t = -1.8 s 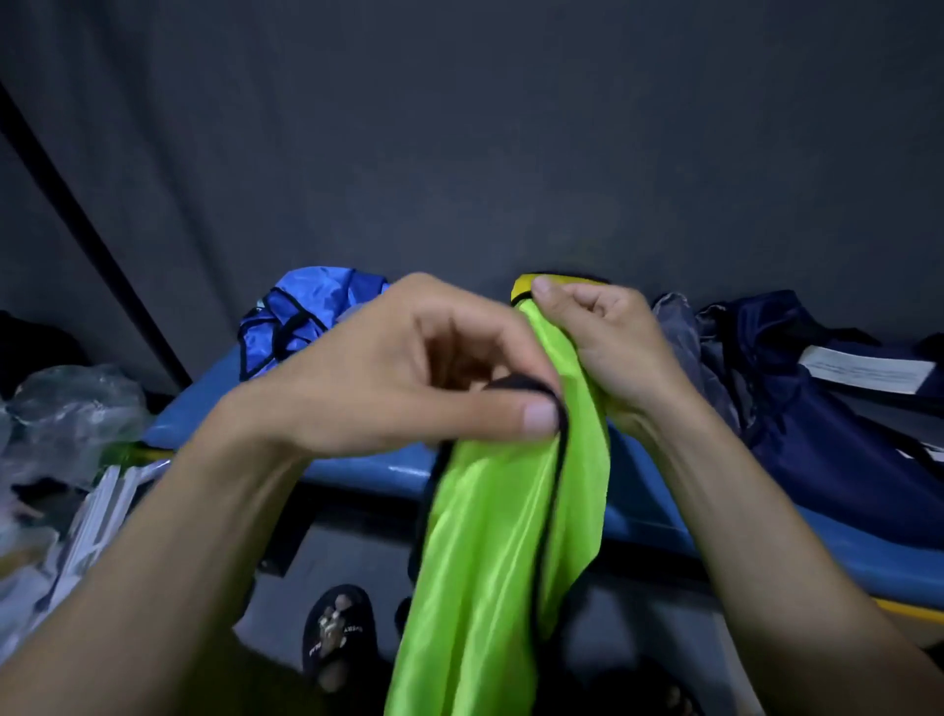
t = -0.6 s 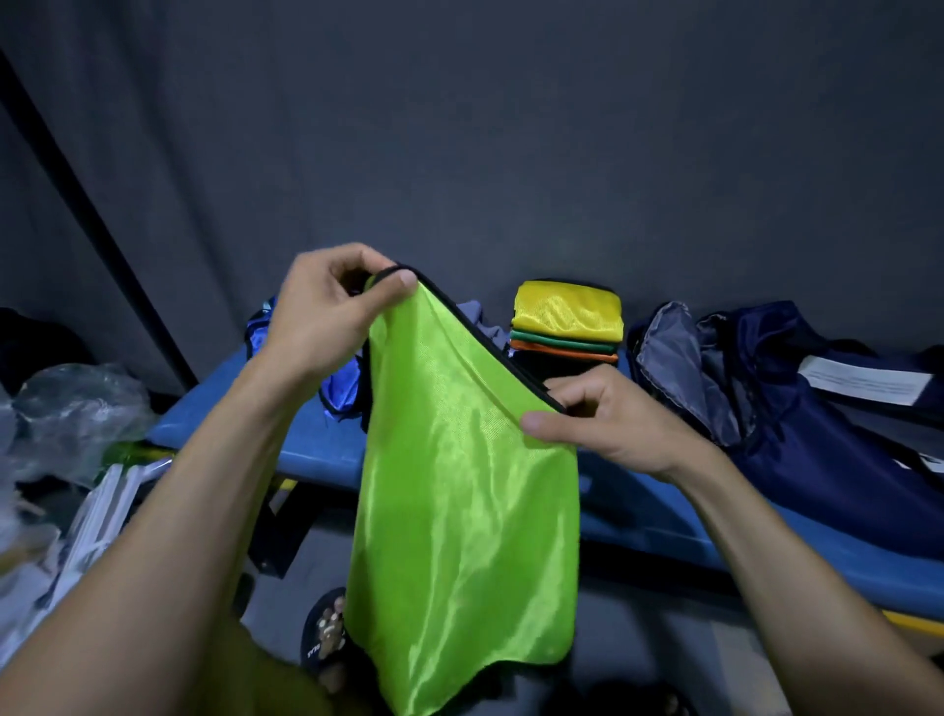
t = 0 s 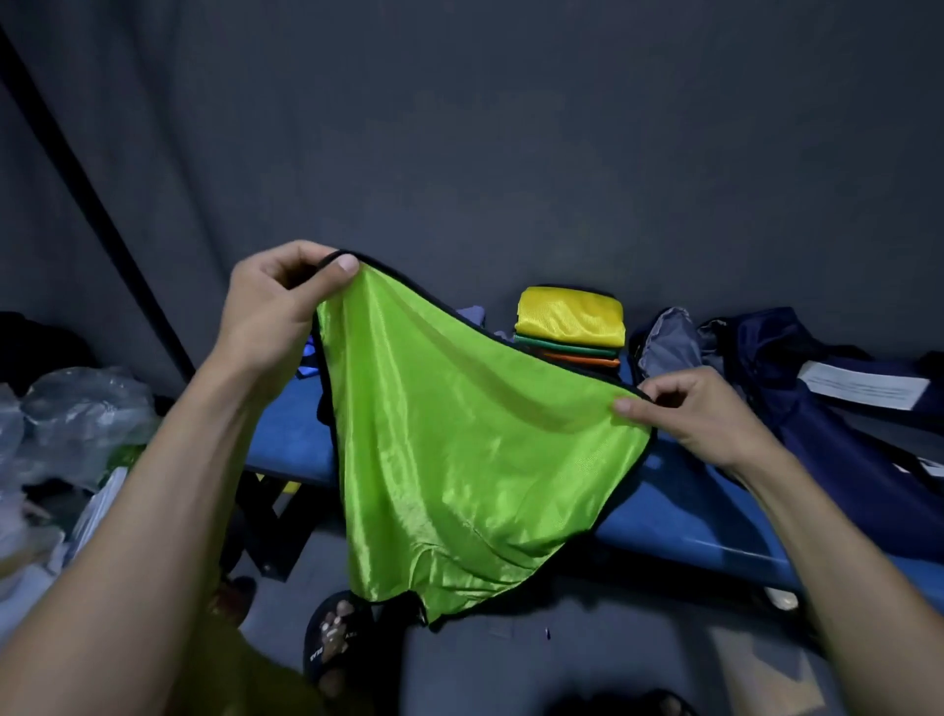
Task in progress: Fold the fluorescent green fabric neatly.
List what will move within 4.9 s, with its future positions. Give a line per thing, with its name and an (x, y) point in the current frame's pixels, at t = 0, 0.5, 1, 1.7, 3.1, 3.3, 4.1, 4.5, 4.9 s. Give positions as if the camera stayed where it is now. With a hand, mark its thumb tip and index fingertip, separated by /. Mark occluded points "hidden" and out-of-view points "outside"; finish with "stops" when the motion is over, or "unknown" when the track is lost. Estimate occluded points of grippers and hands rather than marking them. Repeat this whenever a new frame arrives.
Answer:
fluorescent green sports bib: (454, 450) (524, 483) (514, 481) (510, 491) (509, 518) (506, 513) (565, 490) (581, 476) (549, 483)
left hand: (359, 258)/(346, 270) (374, 367)/(365, 366) (375, 334)/(365, 333) (377, 350)/(374, 348) (520, 369)/(518, 370) (517, 364)/(527, 373) (526, 402)/(529, 359) (535, 422)/(509, 406) (517, 399)/(497, 373)
right hand: (615, 403)/(649, 429) (669, 336)/(671, 334) (685, 393)/(672, 367) (664, 406)/(665, 397) (522, 368)/(524, 374) (517, 363)/(525, 376) (616, 367)/(603, 354) (622, 340)/(616, 327) (628, 358)/(622, 349)

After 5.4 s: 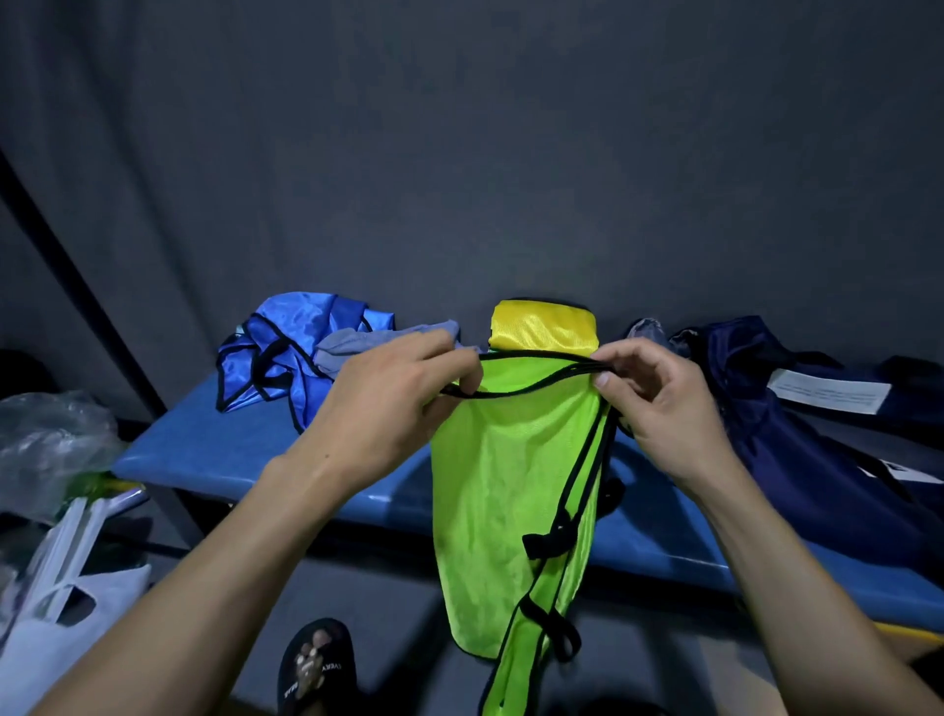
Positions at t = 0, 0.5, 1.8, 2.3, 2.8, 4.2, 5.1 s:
fluorescent green sports bib: (510, 509) (511, 507) (517, 507) (519, 507) (526, 504) (541, 519) (454, 503)
left hand: (462, 388)/(462, 389) (454, 393)/(488, 390) (453, 408)/(468, 359) (466, 400)/(458, 385) (474, 431)/(433, 419) (489, 400)/(445, 416) (473, 140)/(413, 132)
right hand: (593, 377)/(590, 363) (594, 374)/(590, 362) (596, 372)/(584, 360) (603, 374)/(589, 363) (590, 376)/(582, 358) (611, 356)/(592, 345) (621, 230)/(601, 232)

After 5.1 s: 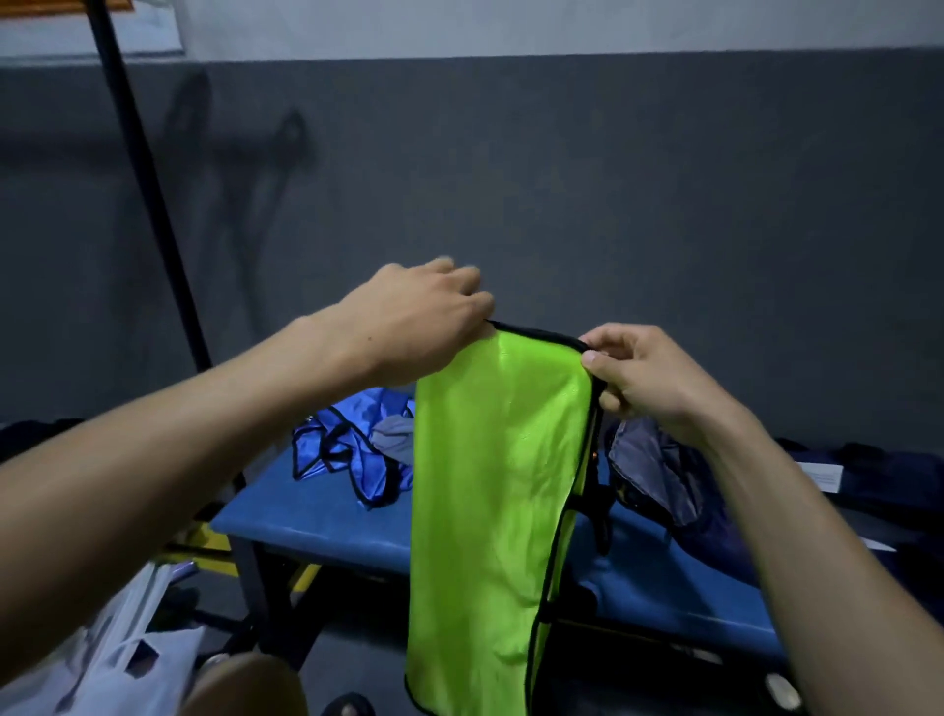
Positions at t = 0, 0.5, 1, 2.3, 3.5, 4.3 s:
fluorescent green sports bib: (490, 517) (583, 544) (520, 419) (458, 504) (481, 508) (474, 499)
left hand: (502, 322)/(472, 312) (605, 367)/(560, 395) (403, 325)/(398, 345) (550, 542)/(552, 526) (623, 505)/(612, 514) (622, 525)/(606, 527)
right hand: (586, 355)/(575, 356) (697, 374)/(689, 364) (465, 305)/(462, 302) (612, 512)/(612, 514) (659, 587)/(674, 582) (638, 552)/(632, 515)

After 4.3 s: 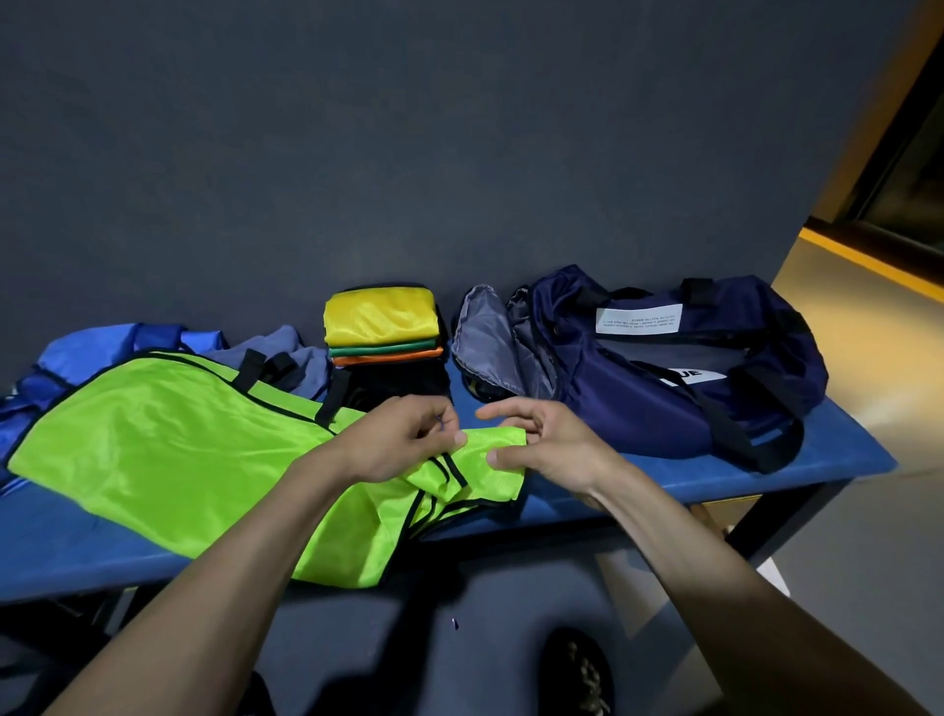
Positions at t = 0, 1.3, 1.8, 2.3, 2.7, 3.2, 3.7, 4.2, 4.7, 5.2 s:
fluorescent green sports bib: (258, 465) (244, 464) (265, 468) (264, 461) (317, 476) (321, 476) (309, 482) (312, 478) stops
left hand: (467, 437)/(448, 445) (458, 393)/(459, 397) (522, 418)/(516, 413) (428, 428)/(435, 428) (385, 390)/(388, 399) (355, 400)/(377, 371) (348, 405)/(343, 398) (369, 390)/(349, 393) (354, 372)/(342, 356) (362, 378)/(367, 380)
right hand: (488, 464)/(477, 421) (503, 405)/(488, 420) (522, 399)/(500, 420) (530, 423)/(526, 444) (539, 425)/(535, 443) (559, 414)/(562, 429) (550, 412)/(554, 426) (547, 411)/(545, 424) (558, 414)/(560, 440) (554, 413)/(556, 435)

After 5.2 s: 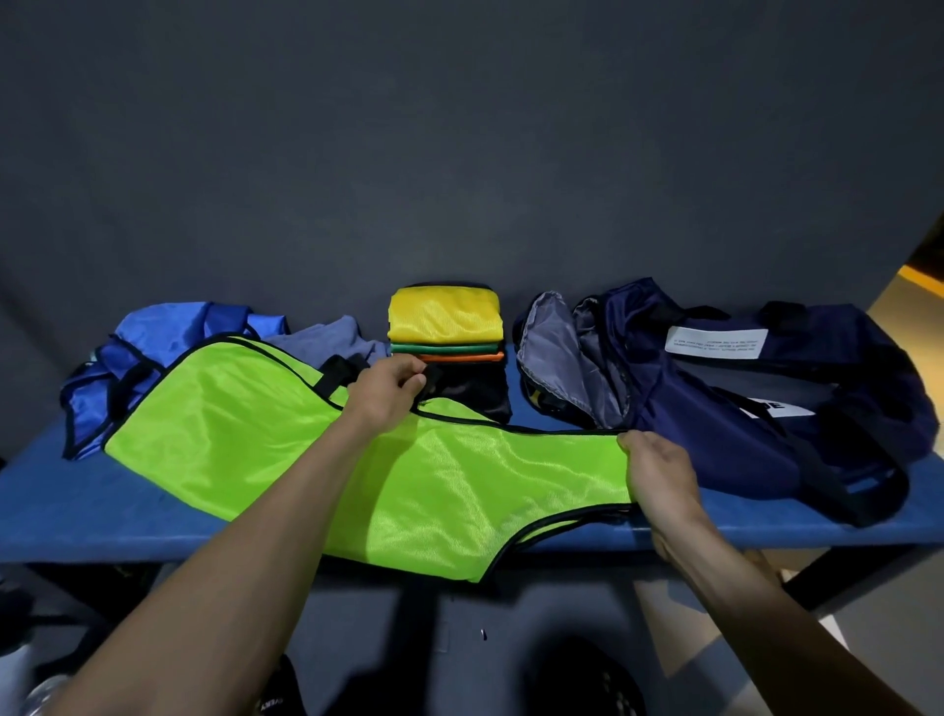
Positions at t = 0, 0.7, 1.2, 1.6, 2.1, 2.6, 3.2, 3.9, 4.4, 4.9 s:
fluorescent green sports bib: (372, 472) (375, 471) (373, 481) (381, 476) (358, 459) (371, 469) (386, 478) (407, 496) (404, 492) (403, 483)
left hand: (423, 377)/(428, 381) (422, 363)/(420, 355) (426, 425)/(435, 402) (441, 384)/(428, 391) (505, 451)/(499, 443) (495, 595)/(495, 546) (527, 592)/(540, 538) (357, 408)/(331, 408) (347, 359)/(328, 372) (344, 360)/(329, 364)
right hand: (625, 436)/(623, 458) (631, 443)/(628, 471) (631, 447)/(630, 467) (632, 445)/(631, 474) (635, 438)/(633, 469) (629, 408)/(629, 443) (651, 394)/(651, 410) (419, 435)/(411, 416) (370, 439)/(361, 421) (394, 442)/(378, 410)

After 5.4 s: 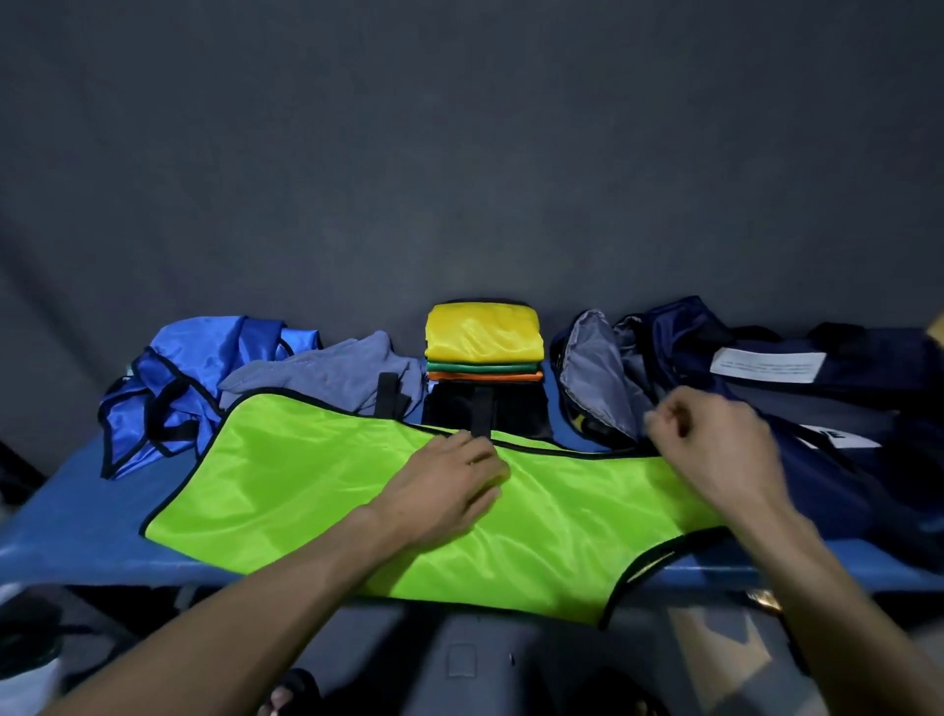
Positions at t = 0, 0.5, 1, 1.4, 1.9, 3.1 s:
fluorescent green sports bib: (435, 514) (422, 507) (421, 502) (425, 504) (483, 528) (388, 531)
left hand: (500, 484)/(505, 468) (506, 487)/(519, 453) (523, 476)/(531, 444) (524, 476)/(534, 448) (596, 550)/(609, 489) (325, 443)/(321, 446)
right hand: (651, 423)/(669, 435) (692, 450)/(721, 466) (701, 459)/(747, 501) (700, 457)/(709, 476) (753, 389)/(747, 398) (372, 444)/(358, 425)

